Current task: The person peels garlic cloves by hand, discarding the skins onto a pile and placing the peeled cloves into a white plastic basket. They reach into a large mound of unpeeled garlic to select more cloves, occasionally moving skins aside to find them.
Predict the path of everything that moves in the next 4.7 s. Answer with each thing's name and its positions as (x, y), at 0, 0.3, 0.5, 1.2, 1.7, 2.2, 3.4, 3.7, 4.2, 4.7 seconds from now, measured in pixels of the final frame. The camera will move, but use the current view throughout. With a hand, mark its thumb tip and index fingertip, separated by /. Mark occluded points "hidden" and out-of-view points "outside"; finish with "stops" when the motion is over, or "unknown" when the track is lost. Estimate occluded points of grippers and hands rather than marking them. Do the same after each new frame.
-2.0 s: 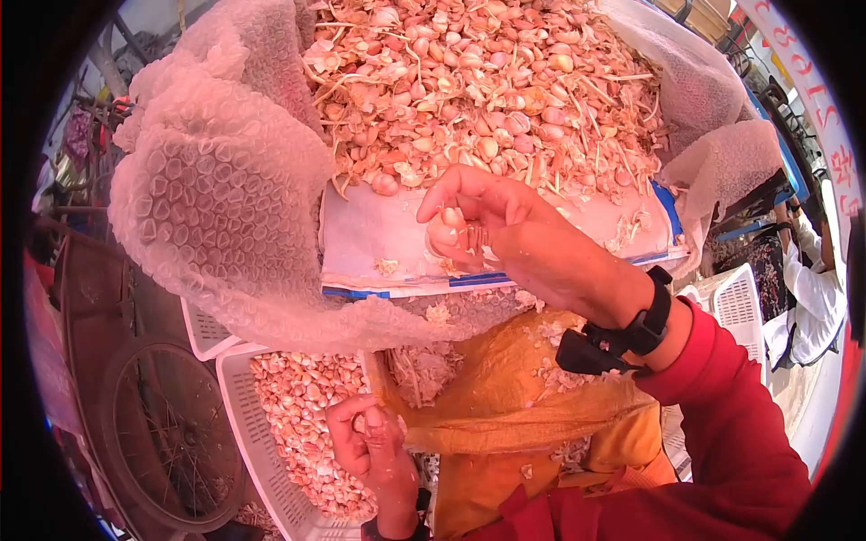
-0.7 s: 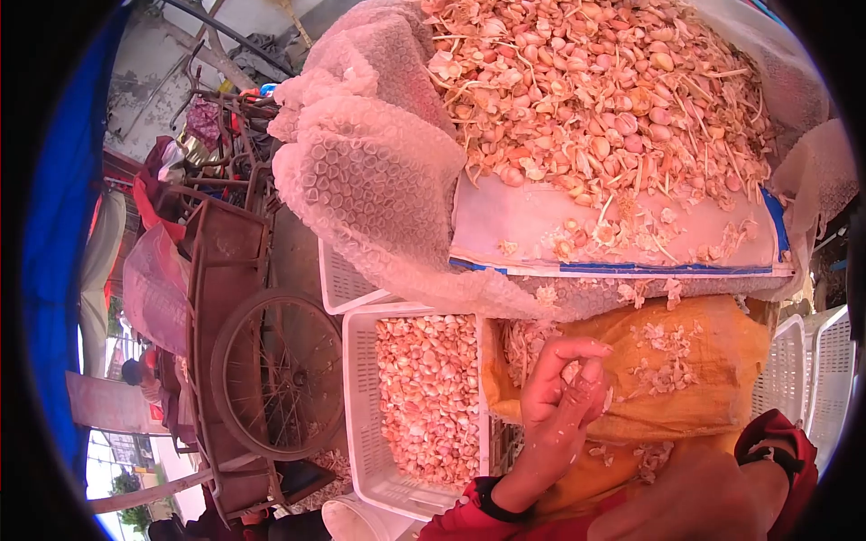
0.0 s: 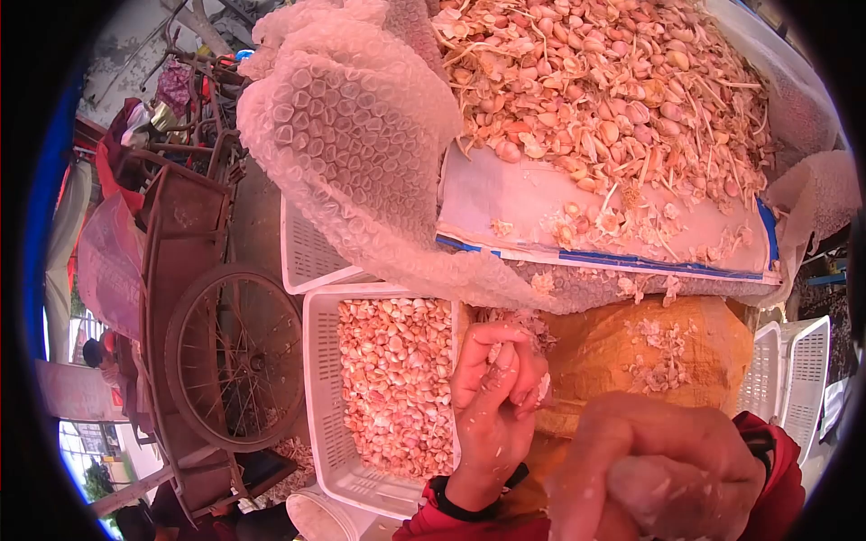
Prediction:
round pink garlic clove: (507, 151) (507, 151) (507, 151) (506, 147) hidden hidden (376, 443) (362, 432) hidden hidden
left hand: (511, 351)/(522, 334) (490, 337)/(503, 325) (483, 324)/(494, 317) (459, 311)/(463, 305) (543, 494)/(560, 475) unknown
right hand: (608, 499)/(557, 496) (458, 381)/(432, 338) (425, 358)/(394, 318) (512, 147)/(505, 141) unknown

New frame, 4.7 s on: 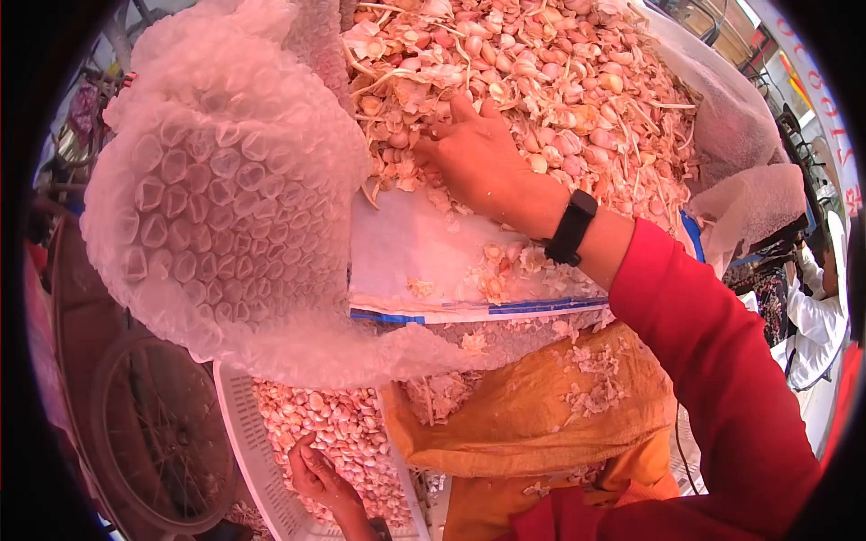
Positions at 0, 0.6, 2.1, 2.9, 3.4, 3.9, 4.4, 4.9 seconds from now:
orange-white garlic clove: hidden (551, 263) outside (468, 485) (455, 458) hidden hidden hidden
left hand: (300, 447)/(312, 437) (372, 488)/(383, 466) outside/(486, 494) (413, 514)/(414, 477) (290, 480)/(300, 466) (237, 485)/(232, 466) (272, 451)/(282, 433) (415, 477)/(417, 447)
right hand: (444, 167)/(421, 152) (569, 263)/(533, 282) outside (479, 504)/(445, 470) (473, 433)/(431, 450) (358, 478)/(345, 449) (448, 205)/(437, 181) (469, 225)/(463, 196)

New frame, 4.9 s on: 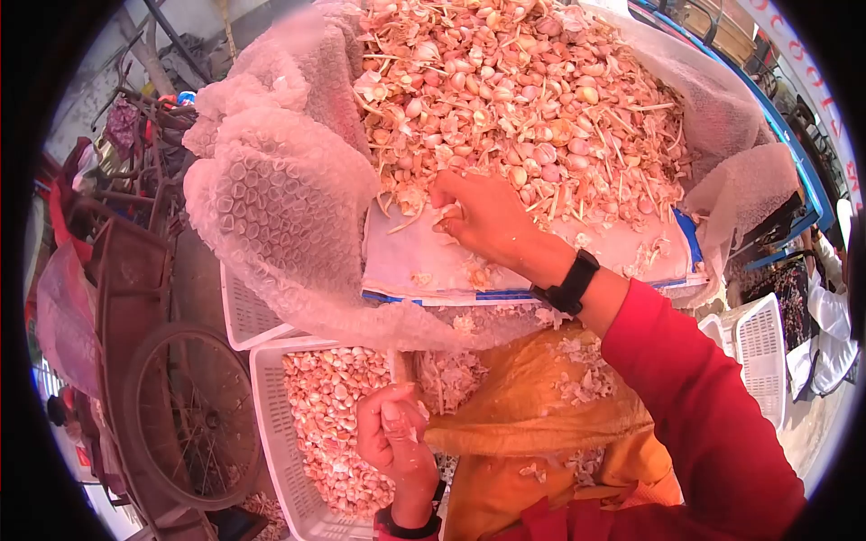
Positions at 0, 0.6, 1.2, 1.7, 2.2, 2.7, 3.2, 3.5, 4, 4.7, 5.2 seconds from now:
pale pink garlic clove: (451, 214) (448, 296) (444, 476) (419, 445) (361, 450) hidden hidden hidden hidden hidden hidden
smooth pink garlic clove: hidden hidden (452, 212) (452, 212) (452, 212) (452, 212) (456, 210) (457, 256) hidden hidden hidden
left hand: (386, 406)/(393, 386) outside (451, 526)/(431, 461) (396, 472)/(385, 428) (361, 475)/(334, 443) (275, 443)/(268, 435) (335, 403)/(336, 396) (371, 407)/(370, 399) (464, 426)/(461, 410) (447, 419)/(446, 404) (436, 405)/(433, 391)
right hand: (451, 224)/(443, 202) outside (445, 488)/(423, 459) (421, 467)/(401, 424) (375, 452)/(369, 444) (379, 408)/(346, 391) (465, 216)/(457, 200) (460, 268)/(445, 246) outside outside (375, 459)/(332, 440)

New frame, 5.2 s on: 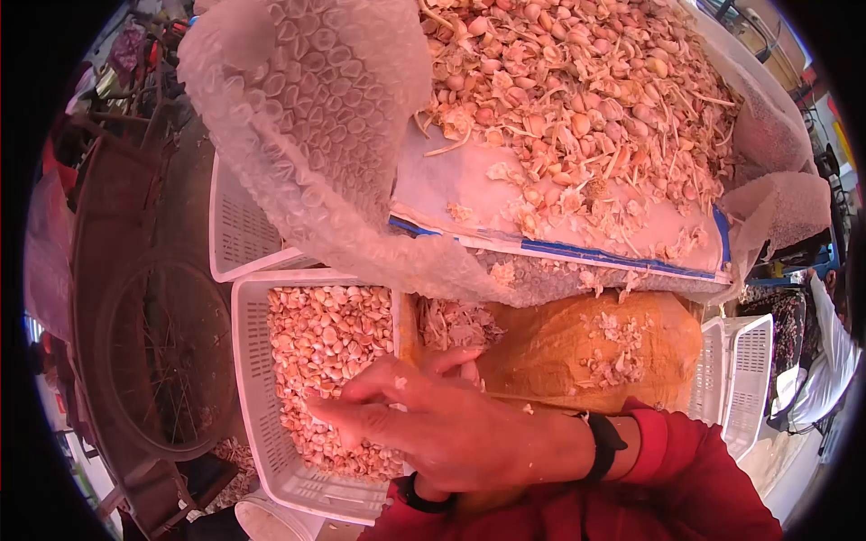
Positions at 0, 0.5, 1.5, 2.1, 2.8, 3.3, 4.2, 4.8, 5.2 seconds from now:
plump pink garlic clove: hidden (508, 102) (652, 312) hidden hidden hidden hidden hidden hidden
left hand: (465, 370)/(460, 352) (446, 332)/(447, 324) (510, 365)/(501, 339) (436, 356)/(431, 339) (494, 326)/(492, 315) (574, 230)/(577, 202) (707, 401)/(698, 386) (310, 270)/(275, 245) (576, 265)/(573, 240)
right hand: (396, 442)/(340, 416) (514, 113)/(497, 105) (675, 373)/(601, 320) (450, 366)/(404, 335) (578, 187)/(568, 167) (609, 198)/(605, 159) (641, 206)/(643, 191) (561, 203)/(555, 189) (775, 418)/(772, 418)

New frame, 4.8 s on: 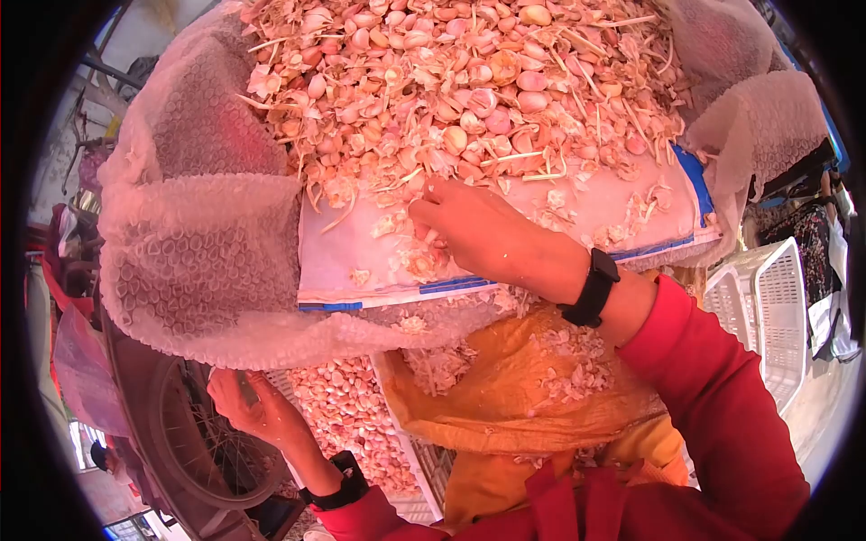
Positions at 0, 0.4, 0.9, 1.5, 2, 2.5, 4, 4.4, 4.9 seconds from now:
slim pink garlic clove: hidden (486, 215) (486, 215) (486, 215) (486, 215) (481, 211) hidden (602, 255) (590, 252)
pink and cream garlic clove: hidden (477, 190) (477, 190) (477, 190) (477, 190) (477, 190) (477, 190) (483, 191) (442, 243)
left hand: (251, 366)/(224, 356) (364, 359)/(357, 336) (447, 258)/(448, 242) (386, 245)/(395, 234) (423, 268)/(413, 267) (457, 327)/(450, 332) (466, 253)/(492, 267) (491, 204)/(480, 183) (435, 228)/(453, 231)
right hand: (447, 234)/(431, 224) outside (715, 520)/(710, 531) (606, 226)/(586, 220) (591, 239)/(581, 234) (500, 210)/(486, 193) (716, 450)/(681, 458) (618, 231)/(603, 258) (607, 237)/(597, 257)

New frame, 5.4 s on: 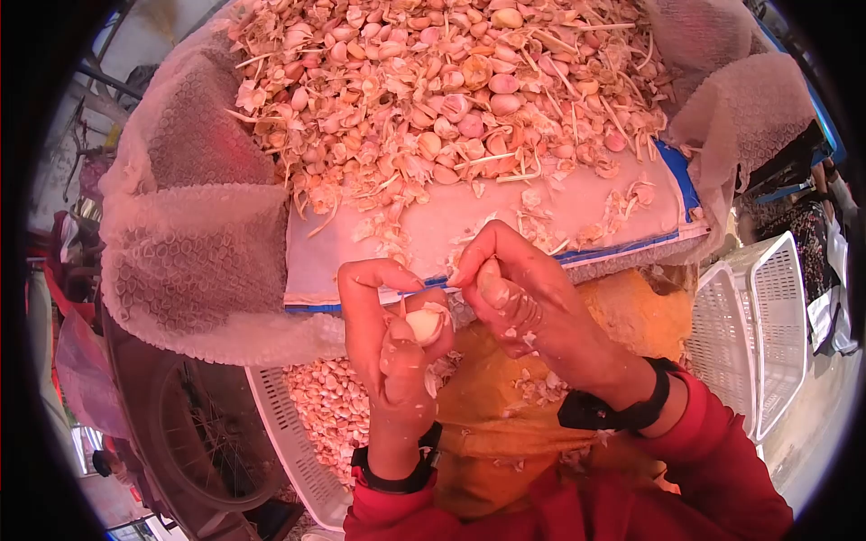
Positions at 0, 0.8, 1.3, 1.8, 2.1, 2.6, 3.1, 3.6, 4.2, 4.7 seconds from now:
small papery garlic clove: hidden hidden hidden (431, 243) (442, 254) (467, 278) (502, 313) hidden hidden hidden
left hand: (403, 319)/(400, 281) (685, 459)/(666, 360) (396, 206)/(387, 200) (425, 235)/(419, 215) (439, 256)/(447, 225) (452, 263)/(442, 271) (491, 325)/(496, 331) (358, 425)/(365, 407) (270, 410)/(293, 410) (429, 190)/(422, 173)
right hand: (471, 285)/(472, 286) (514, 308)/(503, 313) (538, 283)/(535, 305) (531, 287)/(527, 308) (528, 287)/(526, 308) (532, 295)/(524, 313) (512, 341)/(523, 335) (483, 336)/(470, 361) (319, 389)/(329, 391) (546, 175)/(528, 195)

